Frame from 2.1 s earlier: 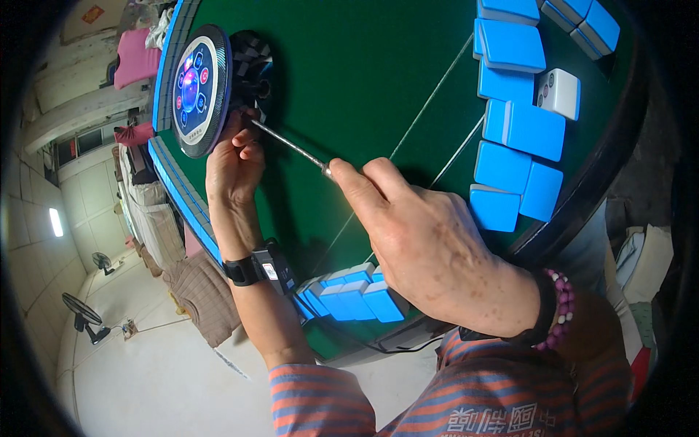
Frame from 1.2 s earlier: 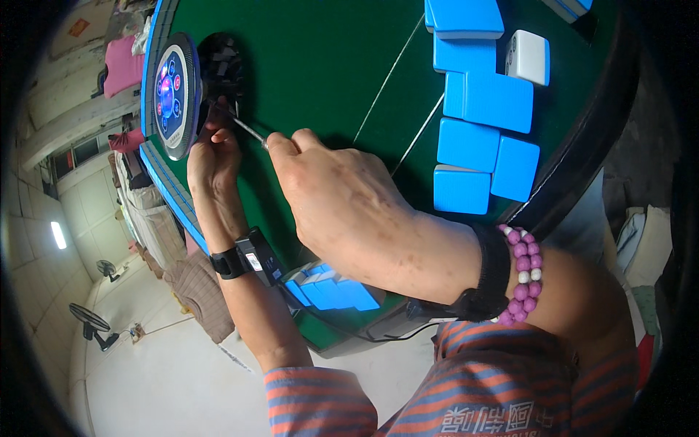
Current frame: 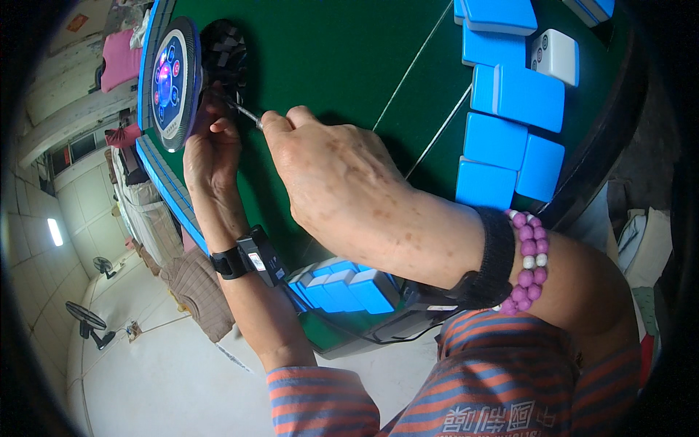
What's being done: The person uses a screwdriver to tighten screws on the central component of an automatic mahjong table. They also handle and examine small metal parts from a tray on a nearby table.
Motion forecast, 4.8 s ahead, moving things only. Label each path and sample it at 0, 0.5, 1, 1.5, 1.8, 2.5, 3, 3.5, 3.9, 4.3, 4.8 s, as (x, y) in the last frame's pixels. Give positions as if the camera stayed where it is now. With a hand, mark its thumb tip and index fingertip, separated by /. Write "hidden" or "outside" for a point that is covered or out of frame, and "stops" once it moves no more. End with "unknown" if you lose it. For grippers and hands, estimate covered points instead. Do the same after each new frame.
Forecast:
left hand: (198, 104)/(205, 85) (207, 101)/(207, 83) (215, 97)/(209, 80) (212, 92)/(209, 80) (214, 93)/(211, 84) (213, 92)/(210, 84) (217, 93)/(213, 86) (218, 100)/(214, 95) (217, 92)/(214, 86) (218, 94)/(216, 85) (214, 85)/(211, 77)
right hand: (303, 168)/(288, 130) (289, 151)/(289, 129) (280, 152)/(283, 139) (273, 147)/(279, 147) (270, 144)/(270, 137) (266, 153)/(276, 167) (260, 159)/(276, 164) (266, 174)/(279, 165) (259, 155)/(274, 176) (268, 154)/(283, 161) (266, 141)/(275, 157)

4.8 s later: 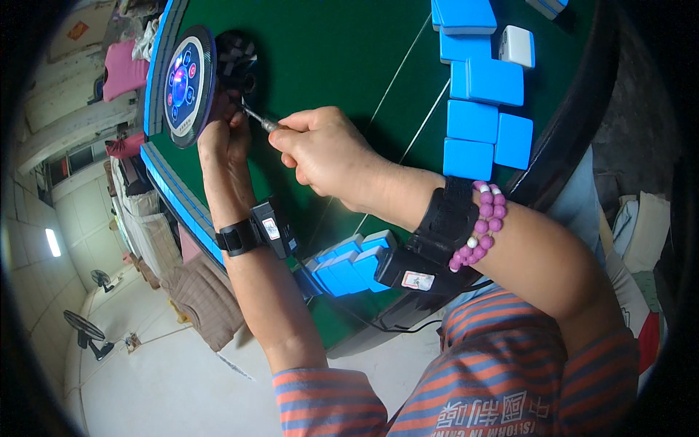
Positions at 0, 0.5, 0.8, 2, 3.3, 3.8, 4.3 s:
right hand: (277, 135)/(285, 149) (285, 146)/(297, 130) (281, 155)/(290, 143) (275, 129)/(272, 145) (276, 128)/(280, 142) (276, 137)/(279, 150) (277, 137)/(279, 150)

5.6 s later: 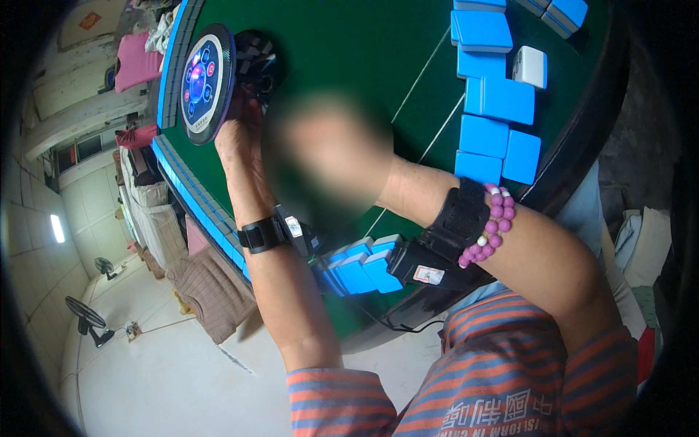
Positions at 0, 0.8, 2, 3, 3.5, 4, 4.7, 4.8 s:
wooden-handled screwdriver: (278, 125) (280, 125) (410, 110) (432, 124) (435, 124) (437, 123) (367, 78) (326, 57)
round illuminated mahjong control panel: (203, 83) (203, 83) (203, 83) (203, 83) (206, 84) (211, 86) (217, 90) (220, 87)
left hand: (240, 93)/(230, 85) (232, 95)/(223, 88) (272, 89)/(265, 70) (267, 77)/(246, 57) (263, 81)/(248, 61) (262, 97)/(258, 74) (259, 111)/(260, 90) (268, 102)/(266, 81)
right hand: (289, 137)/(291, 146) (291, 146)/(296, 152) (469, 169)/(450, 134) (494, 182)/(469, 146) (494, 179)/(469, 145) (496, 177)/(471, 144) (445, 89)/(391, 58) (400, 36)/(349, 24)

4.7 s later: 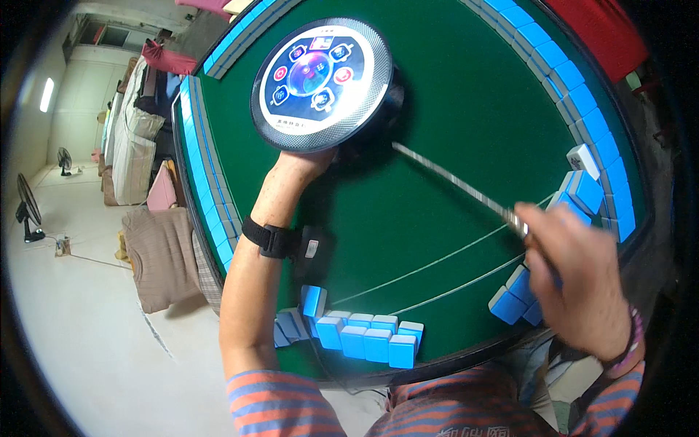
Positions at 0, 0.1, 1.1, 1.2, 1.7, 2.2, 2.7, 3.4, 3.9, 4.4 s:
wooden-handled screwdriver: (494, 205) (475, 160) (421, 84) (420, 84) (427, 79) (425, 81) (423, 83) (420, 85) (416, 90) (448, 222)
round illuminated mahjong control panel: (317, 80) (320, 78) (334, 69) (334, 69) (336, 69) (335, 69) (330, 73) (326, 75) (328, 74) (322, 71)
left hand: (327, 120)/(340, 101) (339, 116)/(349, 94) (351, 121)/(358, 94) (351, 121)/(358, 95) (354, 103)/(361, 79) (353, 112)/(360, 90) (352, 108)/(360, 88) (347, 109)/(355, 92) (343, 113)/(353, 97) (309, 171)/(318, 161)
right hand: (538, 254)/(527, 213) (539, 197)/(520, 161) (463, 64)/(464, 58) (459, 61)/(461, 58) (459, 47)/(463, 59) (464, 46)/(458, 59) (459, 49)/(455, 62) (458, 50)/(453, 63) (459, 53)/(453, 63) (515, 256)/(505, 235)

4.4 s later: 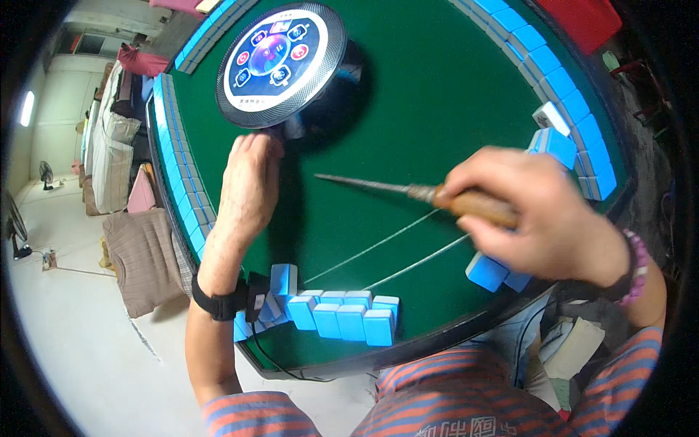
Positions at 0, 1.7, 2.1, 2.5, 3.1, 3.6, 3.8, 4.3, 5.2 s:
wooden-handled screwdriver: (402, 189) (358, 252) stops
round illuminated mahjong control panel: (276, 62) (238, 56) (247, 63) (247, 63) (252, 64) (253, 65) stops
left hand: (268, 158)/(277, 147) (193, 70)/(234, 51) (210, 74)/(246, 58) (212, 75)/(247, 61) (217, 79)/(247, 60) (219, 80)/(253, 60) (220, 79)/(255, 59) (225, 74)/(254, 58) (231, 72)/(254, 60)
right hand: (475, 215)/(460, 191) outside/(313, 14) outside/(314, 16) (311, 2)/(309, 18) (318, 3)/(316, 21) (315, 2)/(317, 21) (319, 3)/(321, 21) (316, 7)/(324, 25) (313, 8)/(324, 22)

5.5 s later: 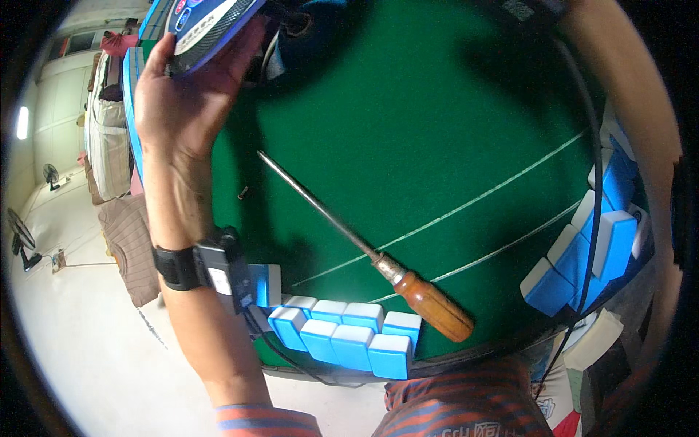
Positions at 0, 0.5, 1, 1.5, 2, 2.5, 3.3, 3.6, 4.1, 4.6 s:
wooden-handled screwdriver: (364, 246) (364, 246) (364, 246) (364, 246) (364, 246) (364, 246) (364, 246) (364, 246) (352, 241) (456, 326)
round illuminated mahjong control panel: (213, 7) (203, 14) (201, 14) (204, 12) (203, 12) (204, 13) outside stops
small metal screw: (242, 192) (242, 192) (242, 192) (242, 192) (242, 192) (242, 192) (242, 192) (236, 190) (243, 159) (256, 114)
left hand: (181, 33)/(229, 6) (169, 31)/(211, 4) stops

